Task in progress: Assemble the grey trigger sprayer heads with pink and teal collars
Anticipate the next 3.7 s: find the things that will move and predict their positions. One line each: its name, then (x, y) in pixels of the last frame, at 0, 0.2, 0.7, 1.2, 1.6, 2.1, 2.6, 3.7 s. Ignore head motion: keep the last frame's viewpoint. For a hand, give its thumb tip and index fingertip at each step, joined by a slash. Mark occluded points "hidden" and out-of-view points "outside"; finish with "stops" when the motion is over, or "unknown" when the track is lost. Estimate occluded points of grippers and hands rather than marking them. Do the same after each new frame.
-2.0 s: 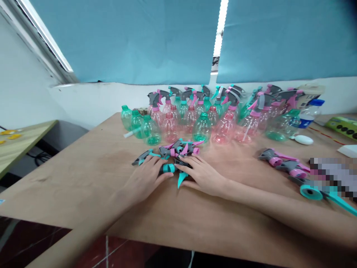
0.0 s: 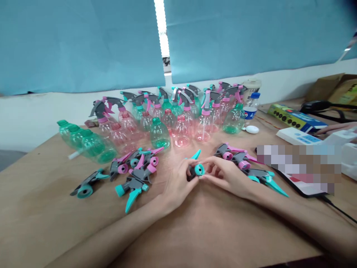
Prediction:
grey sprayer head with teal collar: (195, 169) (200, 169) (200, 169) (197, 171) (201, 172) (202, 173) (201, 173) (190, 164)
small white gasket: (200, 170) (203, 172) (203, 171) (200, 173) (203, 175) (204, 176) hidden (209, 160)
left hand: (199, 177)/(199, 166) (203, 179)/(198, 168) (201, 177)/(203, 168) (197, 178)/(202, 168) (200, 180)/(206, 171) (200, 181)/(207, 175) (201, 182)/(206, 176) (194, 170)/(192, 159)
right hand: (203, 178)/(200, 167) (202, 182)/(201, 165) (207, 178)/(203, 170) (201, 186)/(197, 171) (202, 184)/(200, 178) (203, 185)/(201, 176) (200, 189)/(204, 184) (212, 163)/(210, 161)

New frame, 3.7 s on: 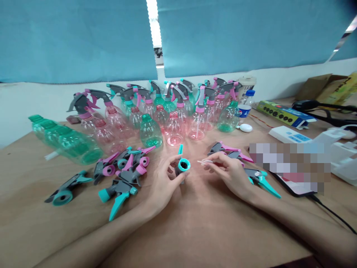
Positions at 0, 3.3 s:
grey sprayer head with teal collar: (182, 165) (190, 167)
small white gasket: (202, 162) (199, 178)
right hand: (206, 164)/(204, 161) (196, 182)/(200, 179)

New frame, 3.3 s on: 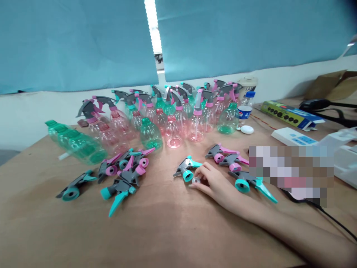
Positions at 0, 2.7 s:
small white gasket: (196, 180) (189, 188)
right hand: (192, 184)/(196, 181) (188, 204)/(182, 187)

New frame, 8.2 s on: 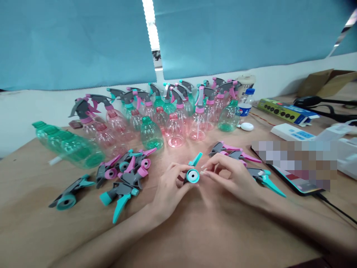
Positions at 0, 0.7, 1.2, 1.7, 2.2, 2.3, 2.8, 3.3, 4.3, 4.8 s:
grey sprayer head with teal collar: (191, 173) (190, 172) (191, 172) (189, 173) (187, 173) (187, 173) (184, 173) (187, 176) (235, 152) (234, 151)
left hand: (195, 183)/(194, 173) (195, 182)/(193, 172) (195, 182)/(193, 172) (194, 184)/(193, 173) (192, 183)/(194, 172) (192, 182)/(193, 173) (192, 180)/(191, 173) (195, 182)/(194, 176) (242, 158)/(251, 152) (231, 158)/(238, 150)
right hand: (205, 173)/(205, 171) (275, 172)/(280, 160) (270, 163)/(270, 157) (200, 177)/(194, 178) (198, 178)/(190, 176) (198, 177)/(191, 175) (194, 176)/(191, 180) (196, 179)/(194, 181) (315, 197)/(300, 189) (271, 172)/(261, 171)

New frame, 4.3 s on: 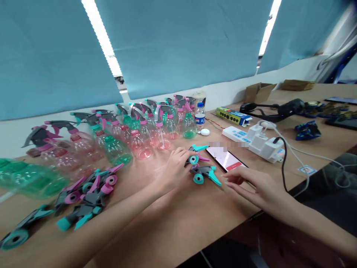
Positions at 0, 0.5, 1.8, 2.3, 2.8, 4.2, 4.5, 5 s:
grey sprayer head with teal collar: (80, 214) (80, 214) (80, 236) (104, 235) (129, 203) (146, 186) stops
small white gasket: hidden hidden (55, 258) (95, 232) (130, 210) (147, 188) (148, 189) (149, 191)
left hand: (193, 163)/(198, 157) (182, 164)/(187, 157) outside/(65, 246) (99, 260)/(109, 230) (130, 215)/(130, 208) (148, 193)/(151, 183) (149, 194)/(152, 185) (149, 196)/(154, 187)
right hand: (230, 184)/(223, 180) (205, 171)/(201, 172) (114, 203)/(110, 199) (120, 207)/(119, 200) (146, 184)/(146, 183) (148, 198)/(147, 188) (147, 198)/(147, 188) (148, 191)/(151, 195)

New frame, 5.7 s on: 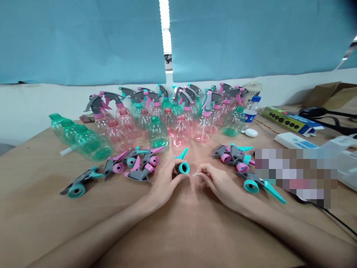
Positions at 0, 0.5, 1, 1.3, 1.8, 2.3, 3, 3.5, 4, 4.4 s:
grey sprayer head with teal collar: (240, 154) (240, 154) (239, 153) (226, 157) (210, 177) (210, 176) (210, 176) (212, 167) (223, 173) (223, 173)
small white gasket: (196, 175) (194, 182) hidden hidden hidden hidden (202, 147) (204, 148) (206, 150) (180, 166)
right hand: (199, 174)/(200, 181) (196, 181)/(199, 184) (238, 149)/(237, 150) (229, 155)/(228, 157) (223, 171)/(219, 175) (204, 153)/(201, 155) (203, 146)/(201, 147) (198, 178)/(193, 180) (210, 151)/(208, 148) (176, 162)/(178, 167)

